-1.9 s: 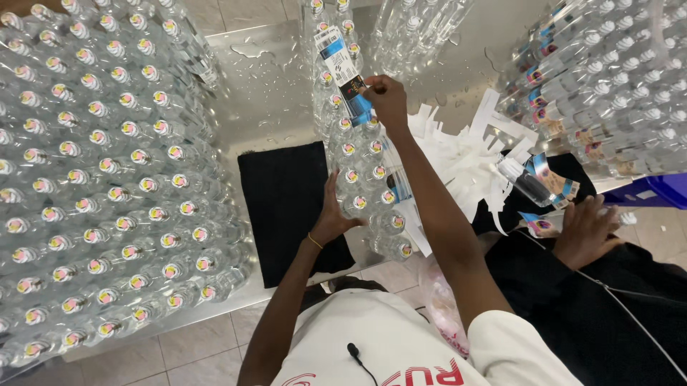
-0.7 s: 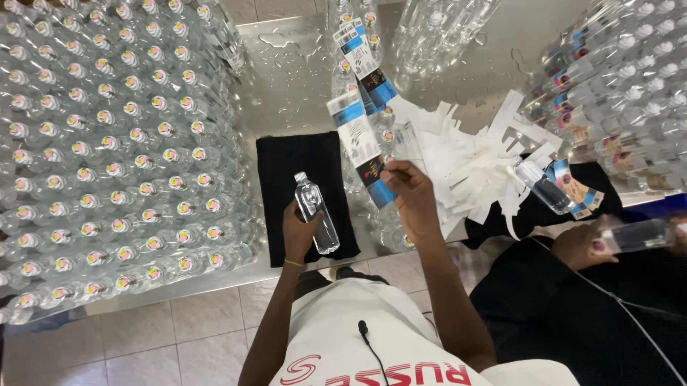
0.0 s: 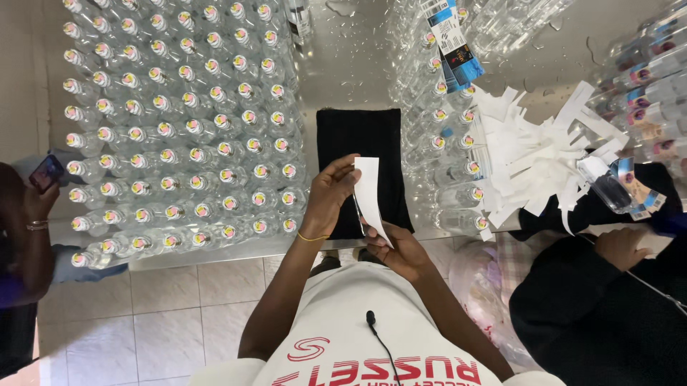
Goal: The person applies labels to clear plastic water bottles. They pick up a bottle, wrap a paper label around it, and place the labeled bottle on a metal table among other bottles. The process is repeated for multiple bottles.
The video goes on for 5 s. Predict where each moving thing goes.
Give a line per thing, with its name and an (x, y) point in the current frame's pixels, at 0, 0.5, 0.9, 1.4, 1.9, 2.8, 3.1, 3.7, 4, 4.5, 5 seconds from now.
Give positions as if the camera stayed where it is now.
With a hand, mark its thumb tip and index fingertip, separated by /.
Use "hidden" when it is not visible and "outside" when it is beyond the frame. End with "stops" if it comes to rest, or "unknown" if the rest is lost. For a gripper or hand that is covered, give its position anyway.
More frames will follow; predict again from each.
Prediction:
blue, black and white bottle label: (369, 198) (373, 189) (398, 187) (384, 183) (379, 191) (389, 204) (418, 171) (404, 158) (384, 169) (367, 170) (384, 183)
left hand: (358, 174)/(356, 157) (353, 185)/(357, 181) (380, 203)/(377, 178) (363, 187)/(363, 178) (364, 196)/(362, 180) (364, 192)/(359, 163) (376, 208)/(363, 180) (345, 174)/(337, 158) (350, 175)/(349, 158) (338, 180)/(342, 157) (364, 177)/(364, 168)
right hand: (377, 225)/(365, 221) (362, 195)/(376, 172) (399, 169)/(409, 149) (409, 189)/(418, 172) (373, 198)/(381, 178) (400, 200)/(413, 177) (451, 170)/(478, 152) (446, 170)/(507, 155) (375, 188)/(385, 166) (358, 188)/(373, 156) (363, 187)/(368, 169)

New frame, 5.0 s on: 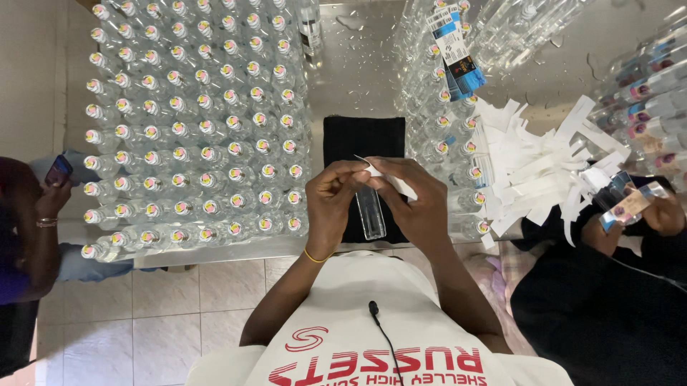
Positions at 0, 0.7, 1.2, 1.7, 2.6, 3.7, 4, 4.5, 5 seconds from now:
blue, black and white bottle label: (386, 178) (381, 167) (427, 188) (475, 204) (483, 184) (368, 224) stops
left hand: (367, 173)/(367, 164) (364, 149)/(364, 146) (398, 194)/(406, 188) (476, 177)/(484, 182) (451, 173)/(460, 174) (359, 229)/(354, 230) stops
right hand: (365, 182)/(371, 163) (443, 199)/(443, 187) (442, 186)/(442, 183) (481, 206)/(483, 201) (474, 220)/(459, 203) (381, 220)/(384, 227) stops

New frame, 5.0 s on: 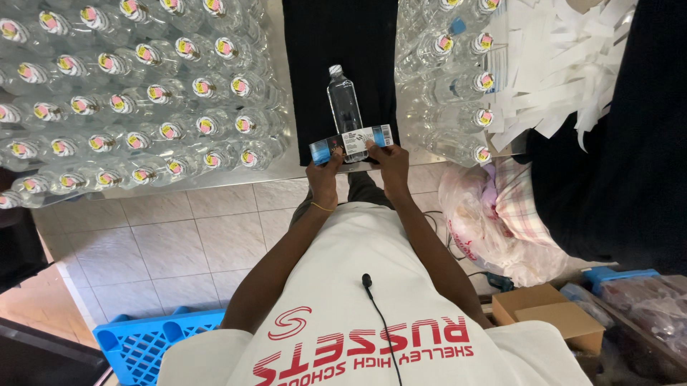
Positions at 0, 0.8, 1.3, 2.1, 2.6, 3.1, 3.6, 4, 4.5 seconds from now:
clear plastic water bottle: (346, 112) (335, 129) (349, 121) (343, 118) (323, 118) (313, 112) (319, 118) (324, 118) (332, 112)
blue, black and white bottle label: (351, 144) (363, 144) (371, 143) (372, 150) (347, 156) (341, 159) (345, 159) (345, 156) (359, 150)
left hand: (341, 150)/(334, 148) (342, 129)/(341, 123) (377, 133)/(354, 119) (355, 126)/(335, 69) (333, 109)/(316, 86) (322, 105)/(306, 88) (328, 104)/(312, 89) (332, 105)/(322, 92) (346, 102)/(321, 72)
right hand: (365, 140)/(367, 148) (364, 163)/(382, 130) (360, 149)/(375, 115) (386, 127)/(377, 115) (365, 137)/(367, 134) (367, 144)/(371, 141) (369, 137)/(373, 134) (355, 137)/(357, 130) (352, 162)/(374, 117)

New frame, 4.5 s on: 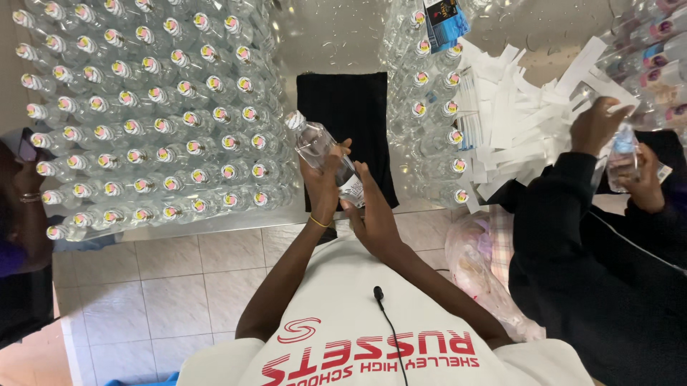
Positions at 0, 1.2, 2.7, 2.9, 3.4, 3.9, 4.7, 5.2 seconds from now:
clear plastic water bottle: (327, 159) (404, 169) outside outside stops
blue, black and white bottle label: (350, 190) (370, 178) outside outside stops
clear plastic water bottle: hidden hidden hidden hidden (405, 125) (404, 127) (371, 135) (342, 165)
blue, black and white bottle label: hidden hidden hidden hidden (435, 0) outside outside outside
stack of blue, black and white labels: (444, 17) (444, 17) (444, 17) (444, 17) (444, 17) outside outside outside
left hand: (340, 153)/(320, 130) (387, 193)/(366, 155) (349, 192)/(341, 170) (350, 189)/(346, 169) (398, 143)/(395, 108) (421, 143)/(397, 111) (383, 143)/(369, 125) (354, 158)/(334, 156)
right hand: (345, 201)/(362, 164) (374, 199)/(370, 145) outside (273, 2)/outside (445, 7)/outside outside outside outside

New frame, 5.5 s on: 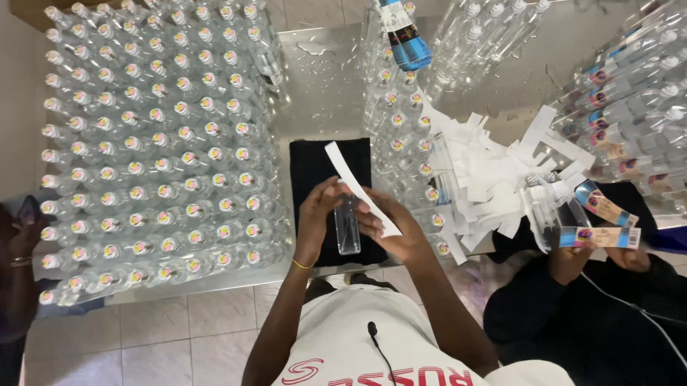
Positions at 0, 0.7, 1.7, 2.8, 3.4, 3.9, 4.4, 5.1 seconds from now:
blue, black and white bottle label: (361, 191) (305, 221) (331, 228) (327, 223) (351, 232) (349, 238) (345, 215) (363, 227)
left hand: (334, 186)/(338, 177) (295, 218)/(296, 210) (313, 221)/(319, 217) (318, 220)/(323, 215) (337, 222)/(342, 215) (344, 225)/(347, 220) (335, 209)/(337, 202) (344, 239)/(357, 217)
right hand: (372, 197)/(353, 183) (289, 238)/(300, 214) (323, 238)/(329, 209) (325, 230)/(324, 210) (354, 218)/(357, 212) (353, 224)/(352, 219) (374, 241)/(378, 238) (378, 227)/(379, 221)

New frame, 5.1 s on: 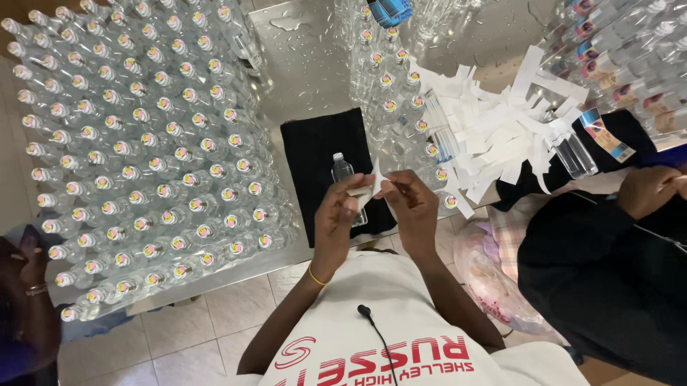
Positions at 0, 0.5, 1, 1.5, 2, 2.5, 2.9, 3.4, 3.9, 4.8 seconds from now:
clear plastic water bottle: (349, 190) (349, 190) (349, 190) (349, 190) (349, 190) (349, 190) (349, 190) (349, 190) (349, 190) (335, 201)
blue, black and white bottle label: (370, 187) (404, 176) (580, 195) (460, 155) (327, 168) (351, 206) (352, 210) (352, 211) (353, 213) (361, 211)
white backing paper strip: hidden hidden (481, 85) (497, 86) hidden hidden hidden hidden hidden hidden
left hand: (355, 199)/(363, 176) (385, 172)/(393, 173) (447, 64)/(450, 58) (448, 172)/(451, 151) (317, 195)/(312, 198) (337, 212)/(338, 211) (340, 215)/(338, 218) (340, 215)/(338, 218) (340, 216)/(338, 219) (339, 194)/(326, 188)
right hand: (386, 184)/(385, 179) (412, 187)/(410, 179) (619, 219)/(617, 210) (467, 165)/(467, 158) (350, 212)/(342, 199) (375, 205)/(377, 208) (372, 208)/(373, 213) (372, 210)/(373, 215) (373, 212)/(375, 217) (364, 227)/(387, 196)

